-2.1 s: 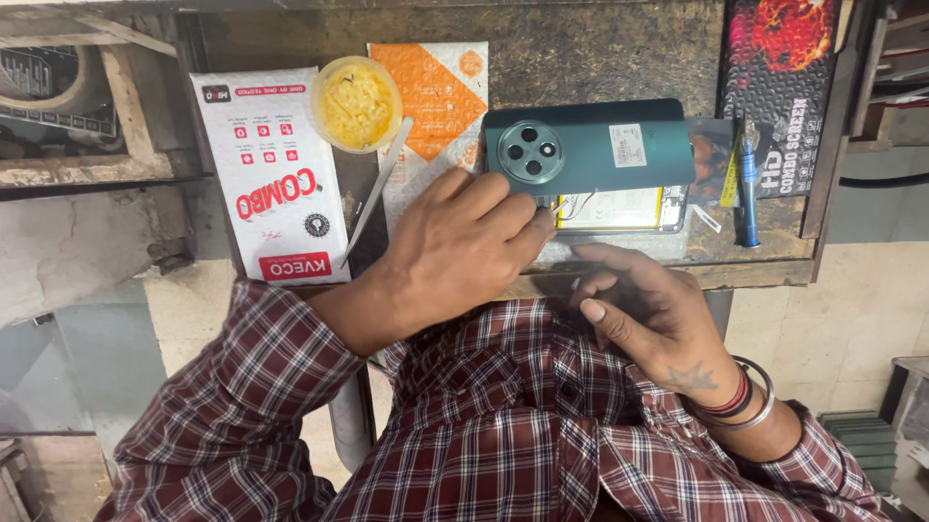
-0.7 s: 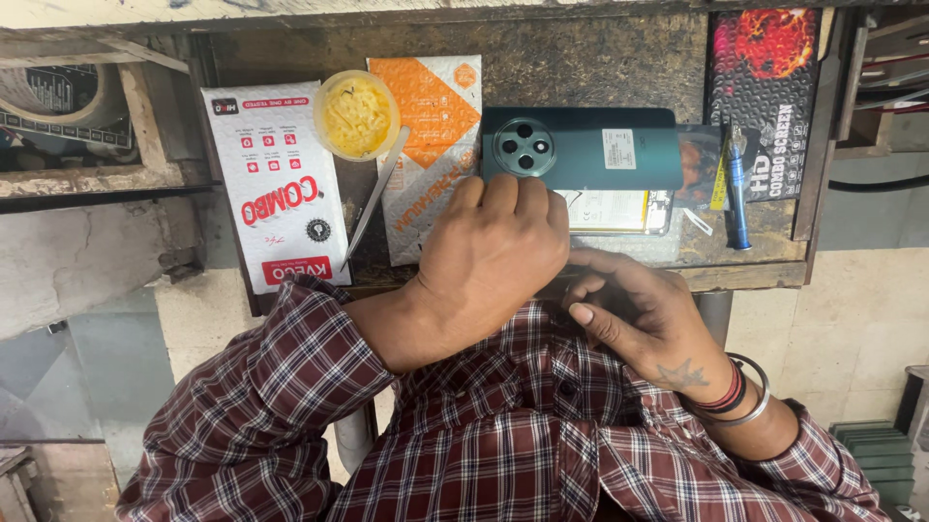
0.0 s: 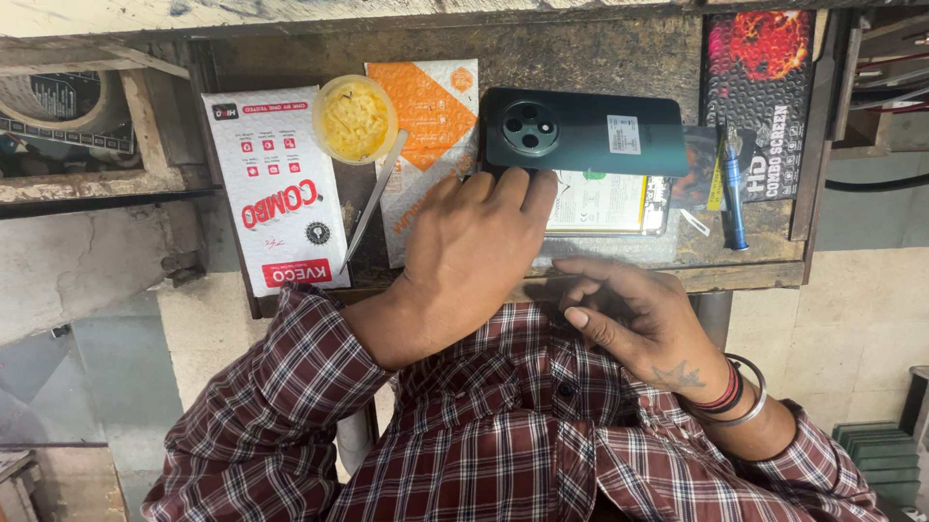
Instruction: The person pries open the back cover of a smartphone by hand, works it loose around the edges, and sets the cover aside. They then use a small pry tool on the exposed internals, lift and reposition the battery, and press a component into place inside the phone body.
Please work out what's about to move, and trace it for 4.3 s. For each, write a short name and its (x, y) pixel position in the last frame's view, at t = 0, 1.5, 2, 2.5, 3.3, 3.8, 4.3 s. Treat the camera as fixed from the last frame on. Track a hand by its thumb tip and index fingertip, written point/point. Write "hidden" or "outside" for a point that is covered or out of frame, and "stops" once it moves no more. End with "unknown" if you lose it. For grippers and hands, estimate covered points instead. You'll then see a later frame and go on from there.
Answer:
left hand: (512, 221)/(522, 192) (509, 199)/(505, 123) (500, 210)/(514, 129) stops
right hand: (574, 315)/(563, 263) (597, 241)/(554, 223) (591, 227)/(536, 217) (596, 224)/(554, 208) (584, 233)/(557, 220) (576, 228)/(563, 209) (538, 218)/(544, 206)

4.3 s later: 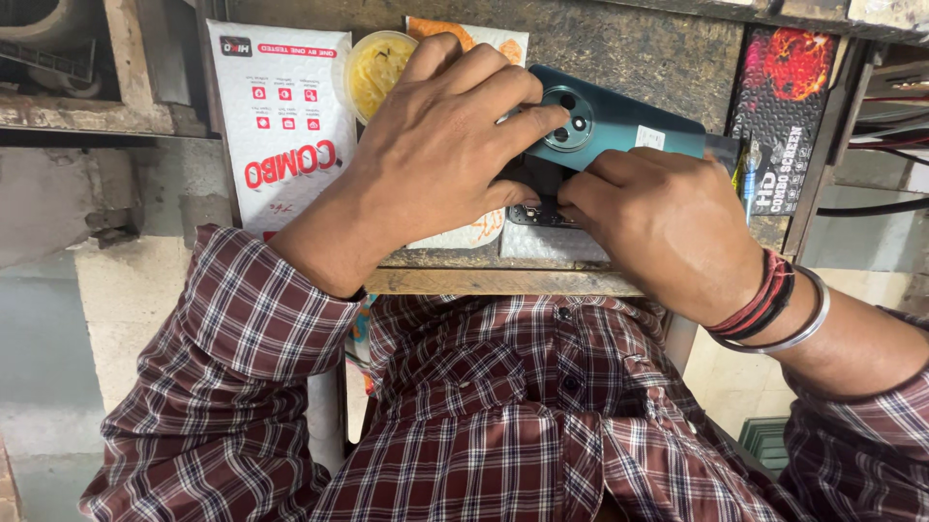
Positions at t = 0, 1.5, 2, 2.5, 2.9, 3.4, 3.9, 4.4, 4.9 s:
teal phone back cover: (613, 128) (615, 133) (612, 134) (633, 98) (609, 169) outside outside hidden hidden
blue screwdriver: (749, 181) (749, 181) hidden hidden hidden hidden hidden hidden (776, 146)
open phone body with battery: (546, 197) (546, 197) (546, 197) (546, 197) (546, 197) (546, 197) (546, 197) (546, 197) (623, 183)
left hand: (525, 199)/(560, 115) (528, 202)/(561, 113) (528, 203)/(565, 108) (552, 188)/(577, 52) (560, 155)/(575, 54) outside outside (475, 4)/outside (553, 255)/(605, 146)
right hand: (571, 213)/(578, 201) (588, 234)/(591, 234) (644, 204)/(656, 124) (729, 141)/(718, 112) (683, 182)/(664, 161) (706, 167)/(689, 132) (712, 171)/(699, 138) (756, 179)/(766, 165) (732, 193)/(758, 177)

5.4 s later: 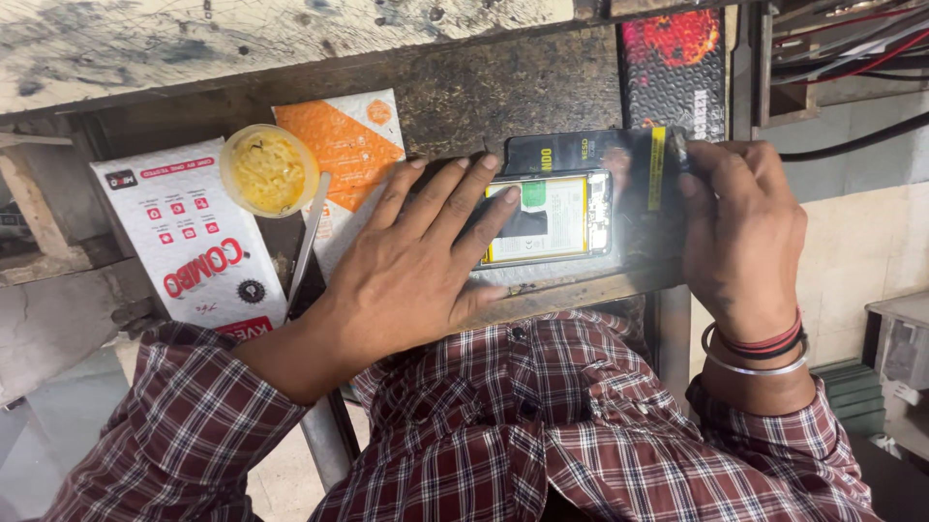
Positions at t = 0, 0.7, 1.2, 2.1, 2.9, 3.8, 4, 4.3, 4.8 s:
blue screwdriver: (682, 154) (652, 191) (630, 157) (627, 198) (583, 190) (584, 191) (589, 192) (597, 193) (599, 194)
black Commando card: (602, 160) (584, 177) (587, 181) (588, 124) stops
open phone body with battery: (520, 220) (493, 232) stops
left hand: (500, 294)/(508, 190) (461, 291)/(485, 209) stops
right hand: (691, 179)/(697, 154) (648, 207)/(663, 184) (626, 206)/(654, 158) (656, 209)/(642, 184) (641, 221)/(621, 206) (648, 198)/(642, 195) (654, 204)/(638, 199) (649, 205)/(631, 177) (658, 202)/(628, 184)

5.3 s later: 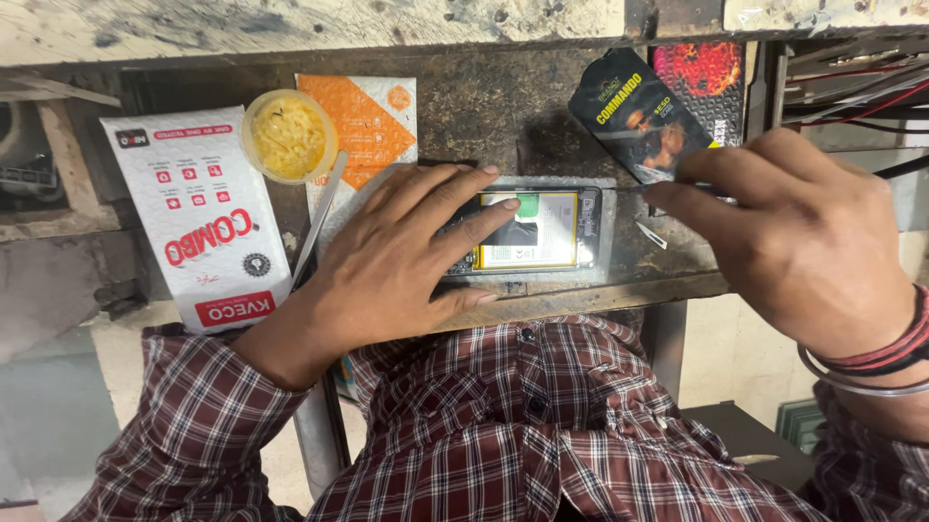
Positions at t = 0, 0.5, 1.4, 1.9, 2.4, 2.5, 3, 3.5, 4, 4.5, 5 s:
blue screwdriver: (642, 190) (604, 227) (632, 197) hidden hidden hidden hidden hidden hidden hidden (608, 207)
open phone body with battery: (512, 231) (544, 235) (540, 231) (537, 238) stops
left hand: (480, 298)/(505, 206) (530, 234)/(535, 214) (509, 251)/(528, 239) (508, 251)/(527, 239) (507, 250)/(528, 236) (507, 250)/(528, 236) (509, 251)/(528, 238) (509, 248)/(530, 235) (511, 250)/(534, 238) (518, 246)/(534, 233) (518, 216)/(532, 201)
right hand: (711, 218)/(664, 193) (620, 231)/(618, 209) (650, 207)/(647, 187) (660, 194)/(669, 197) (642, 207)/(635, 198) (647, 200)/(646, 192) (640, 211)/(637, 202) (656, 211)/(638, 197) (671, 207)/(644, 191) (685, 223)/(635, 200) (622, 219)/(624, 194)

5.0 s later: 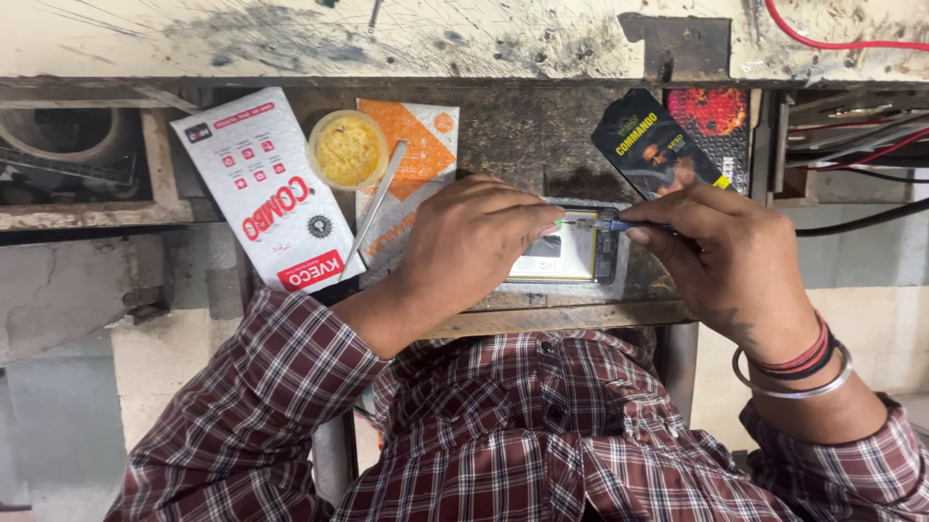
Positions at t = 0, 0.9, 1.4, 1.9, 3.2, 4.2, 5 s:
blue screwdriver: (621, 225) (680, 193) (671, 199) (674, 197) (654, 238) hidden (634, 219)
left hand: (540, 229)/(553, 216) outside outside outside (552, 296)/(561, 218) (552, 293)/(557, 209) (553, 293)/(556, 208)
right hand: (634, 236)/(636, 213) (688, 202)/(695, 195) (680, 206)/(687, 198) (682, 206)/(690, 196) (690, 263)/(666, 229) (680, 237)/(671, 230) (697, 240)/(673, 223)

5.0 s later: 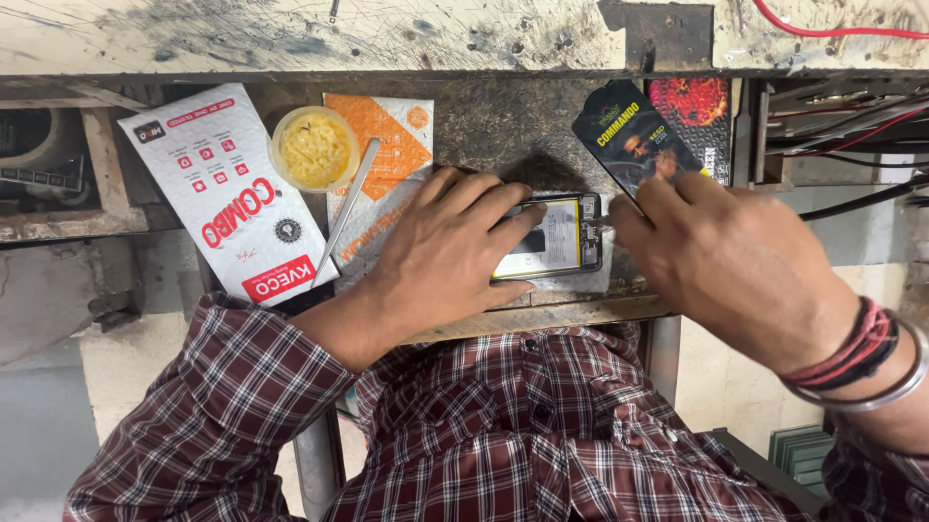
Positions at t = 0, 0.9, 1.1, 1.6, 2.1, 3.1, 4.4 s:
blue screwdriver: (604, 220) (604, 243) (633, 225) (655, 209) (665, 234) (626, 233) (612, 229)
left hand: (529, 293)/(529, 210) (528, 247)/(530, 236) (510, 226)/(518, 207) outside (523, 238)/(533, 181) (530, 297)/(542, 205) (531, 293)/(542, 205)
right hand: (664, 240)/(641, 224) (611, 253)/(608, 230) (630, 236)/(636, 216) (652, 214)/(667, 208) (671, 244)/(678, 229) (686, 264)/(643, 229) (666, 254)/(659, 242)

